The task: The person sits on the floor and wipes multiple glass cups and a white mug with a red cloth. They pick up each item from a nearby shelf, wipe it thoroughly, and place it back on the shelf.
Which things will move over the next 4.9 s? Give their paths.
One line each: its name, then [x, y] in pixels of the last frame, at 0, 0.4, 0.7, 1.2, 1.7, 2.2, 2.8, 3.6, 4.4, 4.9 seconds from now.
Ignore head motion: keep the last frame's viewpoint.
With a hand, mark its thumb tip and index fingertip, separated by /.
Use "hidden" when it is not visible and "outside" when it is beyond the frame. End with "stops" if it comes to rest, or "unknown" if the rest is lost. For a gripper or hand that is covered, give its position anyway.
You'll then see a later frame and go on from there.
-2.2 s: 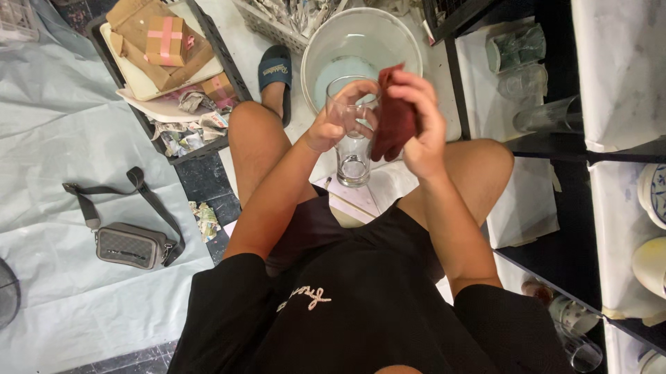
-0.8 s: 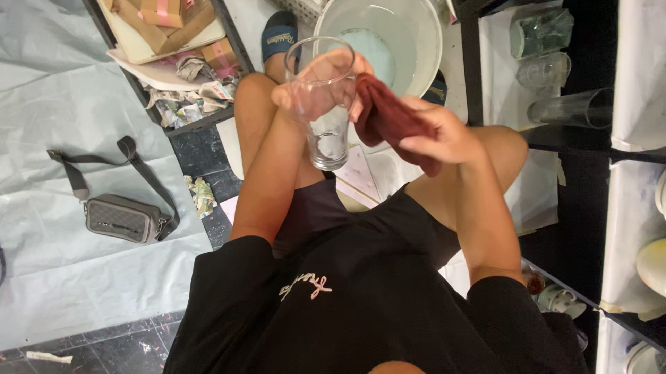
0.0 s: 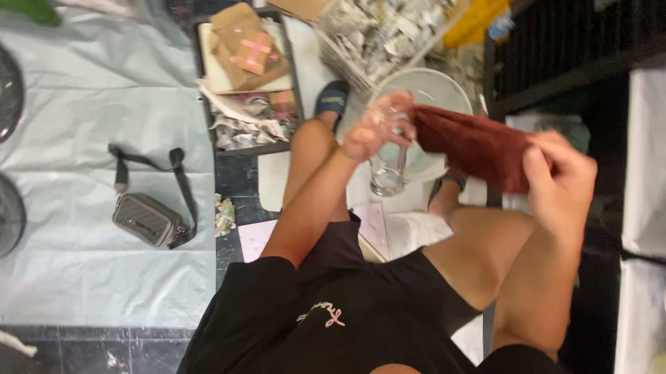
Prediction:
dark red cloth: [473, 145] [395, 168] [417, 163] [401, 211] [423, 195] [406, 214] [417, 178] [434, 175] [392, 206] [399, 185]
tall curved clear beer glass: [391, 154] [405, 138] [407, 136] [413, 169] [429, 156] [434, 173] [421, 144] [414, 149] [404, 167] [409, 146]
left hand: [370, 136]/[406, 96] [401, 137]/[414, 107] [406, 141]/[407, 106] [386, 162]/[426, 132] [435, 167]/[441, 130] [414, 189]/[460, 171] [424, 165]/[432, 127] [427, 177]/[421, 119] [393, 179]/[439, 152] [425, 172]/[437, 123]
right hand: [514, 142]/[508, 152] [404, 179]/[441, 139] [397, 185]/[418, 156] [415, 207]/[416, 180] [415, 198]/[427, 170] [417, 196]/[427, 163] [394, 182]/[401, 161] [391, 170]/[418, 145] [372, 216]/[367, 180] [373, 186]/[384, 160]

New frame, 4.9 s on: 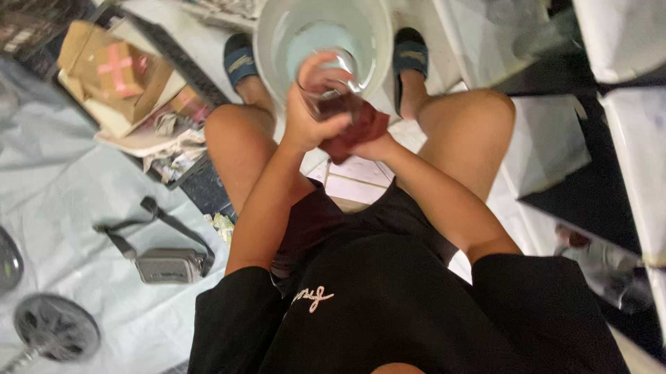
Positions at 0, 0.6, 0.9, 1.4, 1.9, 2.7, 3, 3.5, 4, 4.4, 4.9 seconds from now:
dark red cloth: [356, 130] [354, 154] [379, 172] [443, 173] [446, 183] [404, 145] [428, 207] [450, 219] [443, 212] [391, 151] [338, 140]
tall curved clear beer glass: [332, 91] [323, 120] [387, 165] [475, 160] [458, 157] [468, 156] [519, 149] [549, 127] [562, 113] [580, 96] hidden
left hand: [348, 120]/[334, 55] [297, 110]/[351, 67] [382, 188]/[420, 138] [420, 203]/[419, 148] [447, 226]/[445, 175] [425, 194]/[415, 142] [428, 199]/[438, 181] [452, 221]/[465, 204] [443, 214]/[454, 194] [385, 140]/[393, 122] [335, 118]/[341, 111]
right hand: [331, 146]/[326, 115] [351, 163]/[343, 140] [362, 184]/[363, 148] [460, 184]/[442, 144] [444, 188]/[430, 173] [482, 175]/[456, 128] [522, 160]/[505, 136] [552, 114]/[588, 125] [561, 111]/[595, 118] [487, 129]/[529, 118] outside

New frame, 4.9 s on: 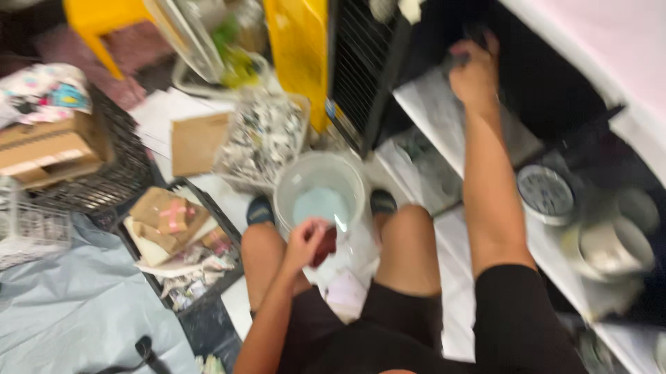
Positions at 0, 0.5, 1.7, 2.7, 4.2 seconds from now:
dark red cloth: [323, 244] [323, 251] [334, 190] [363, 155] [362, 157]
clear textured glass tumbler: [465, 57] [457, 79] [281, 173] [303, 181] [277, 182]
left hand: [321, 227]/[325, 224] [332, 234]/[333, 236] [296, 181]/[288, 174] [281, 182]/[302, 182] [258, 184]/[298, 156]
right hand: [461, 65]/[454, 52] [463, 74]/[458, 72] [335, 179]/[325, 181] [387, 159]/[385, 146] [389, 149]/[378, 139]

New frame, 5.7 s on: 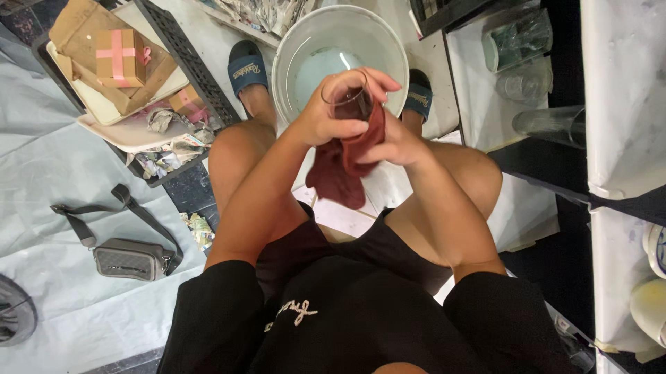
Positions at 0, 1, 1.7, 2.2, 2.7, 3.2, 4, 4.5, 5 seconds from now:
dark red cloth: [346, 161] [364, 126] [372, 104] [398, 108] [386, 110] [358, 109] [434, 163] [484, 295] [466, 268]
clear textured glass tumbler: [349, 104] [353, 86] [352, 93] [369, 75] [349, 63] [332, 68] [408, 129] [482, 260] [507, 278]
left hand: [363, 128]/[379, 102] [368, 110]/[370, 75] [349, 97]/[356, 66] [365, 113]/[331, 34] [350, 75]/[340, 17] [329, 62]/[318, 30] [397, 157]/[418, 88] [464, 259]/[474, 230] [469, 289]/[489, 261]
right hand: [361, 156]/[345, 98] [356, 142]/[358, 103] [363, 148]/[362, 118] [404, 111]/[390, 77] [421, 112]/[385, 91] [330, 140]/[336, 118] [421, 170]/[441, 143] [475, 306]/[523, 277] [516, 292]/[521, 261]

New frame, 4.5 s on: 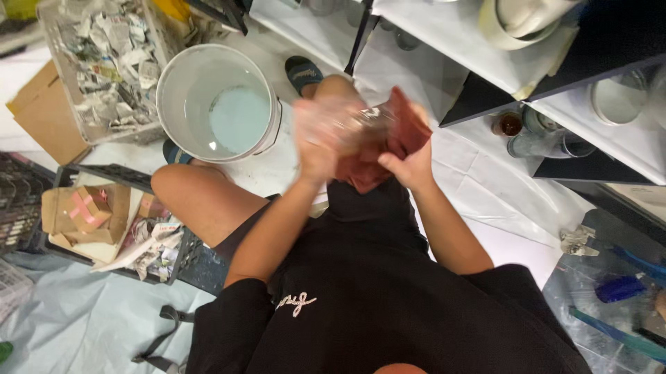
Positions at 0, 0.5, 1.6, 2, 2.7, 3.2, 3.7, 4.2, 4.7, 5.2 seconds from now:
dark red cloth: [387, 143] [404, 147] [410, 96] [423, 85] [210, 103] [191, 93] [156, 92] [219, 112] [243, 61] [249, 60]
clear textured glass tumbler: [349, 123] [433, 121] hidden hidden hidden hidden [363, 26] stops
small clear glass cup: [304, 9] [304, 9] [304, 9] [304, 9] [304, 9] [297, 15] [197, 102] [182, 116] [203, 122] [196, 121]
left hand: [331, 134]/[324, 111] [403, 156]/[392, 123] [364, 152]/[358, 133] [362, 148]/[361, 137] [207, 101]/[199, 90] [208, 99]/[175, 85] [221, 106]/[178, 92] [201, 120]/[193, 112] [216, 116]/[189, 127] [198, 112]/[189, 121]
right hand: [381, 156]/[401, 103] [449, 123]/[435, 100] [434, 52]/[449, 48] [448, 65]/[447, 58] [306, 18]/[304, 15] [300, 34]/[297, 33] [227, 110]/[215, 105] [226, 109]/[224, 103] [251, 47]/[243, 42] [251, 64]/[254, 35]

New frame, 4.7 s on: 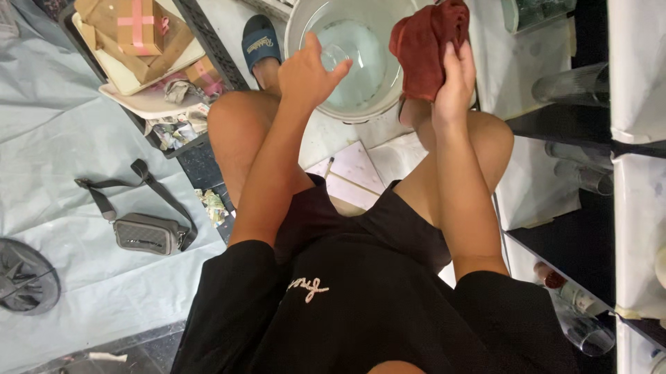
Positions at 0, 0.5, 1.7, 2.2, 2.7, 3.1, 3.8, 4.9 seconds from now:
dark red cloth: [429, 47] [436, 54] [366, 86] [372, 117] [385, 101] [364, 120] [386, 111] [391, 99]
small clear glass cup: [333, 57] [329, 52] [347, 85] [355, 104] [368, 89] [354, 107] [369, 110] [377, 92]
left hand: [348, 63]/[315, 46] [340, 47]/[321, 41] [328, 63]/[339, 74] [356, 104]/[352, 84] [343, 79]/[343, 68] [349, 86]/[344, 95] [357, 106]/[361, 82] [365, 122]/[370, 60]
right hand: [453, 47]/[447, 28] [435, 62]/[466, 36] [352, 133]/[353, 106] [382, 125]/[353, 95] [361, 111]/[376, 77] [338, 140]/[341, 101] [366, 146]/[359, 119] [368, 125]/[367, 96]

